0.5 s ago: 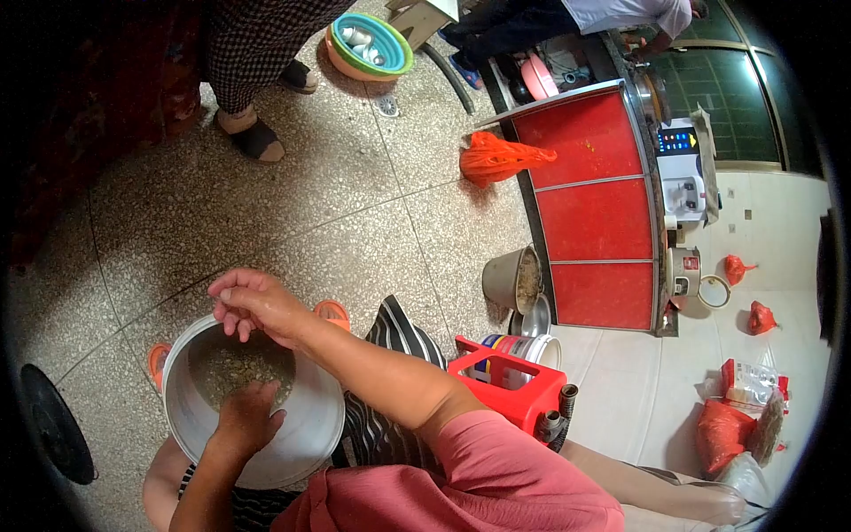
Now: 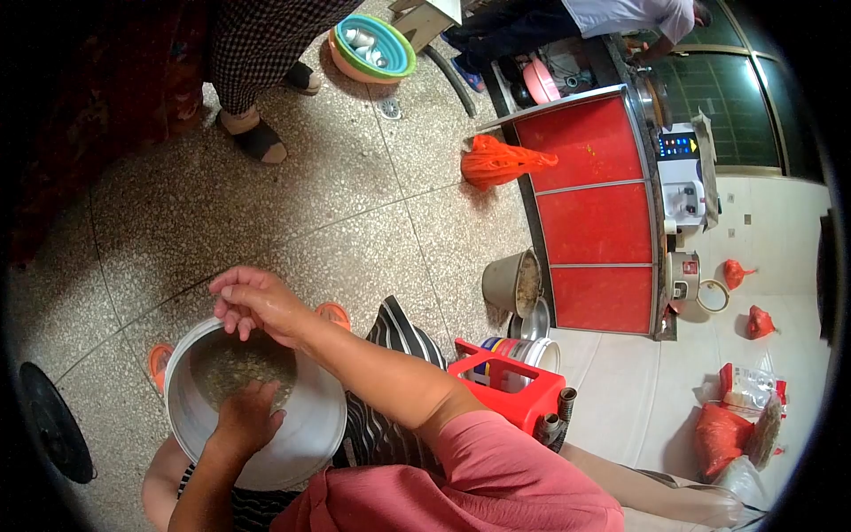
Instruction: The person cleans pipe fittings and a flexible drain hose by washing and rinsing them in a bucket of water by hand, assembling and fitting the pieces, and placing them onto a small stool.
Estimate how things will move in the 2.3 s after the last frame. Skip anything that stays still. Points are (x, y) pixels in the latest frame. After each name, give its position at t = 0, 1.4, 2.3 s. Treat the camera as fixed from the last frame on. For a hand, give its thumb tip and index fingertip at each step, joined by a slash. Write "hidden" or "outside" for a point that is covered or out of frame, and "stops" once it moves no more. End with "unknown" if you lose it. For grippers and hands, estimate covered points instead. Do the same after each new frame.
left hand: (279, 416)/(273, 387) (275, 413)/(267, 381) (317, 465)/(306, 449)
right hand: (226, 291)/(215, 290) (222, 293)/(212, 292) (297, 426)/(282, 418)

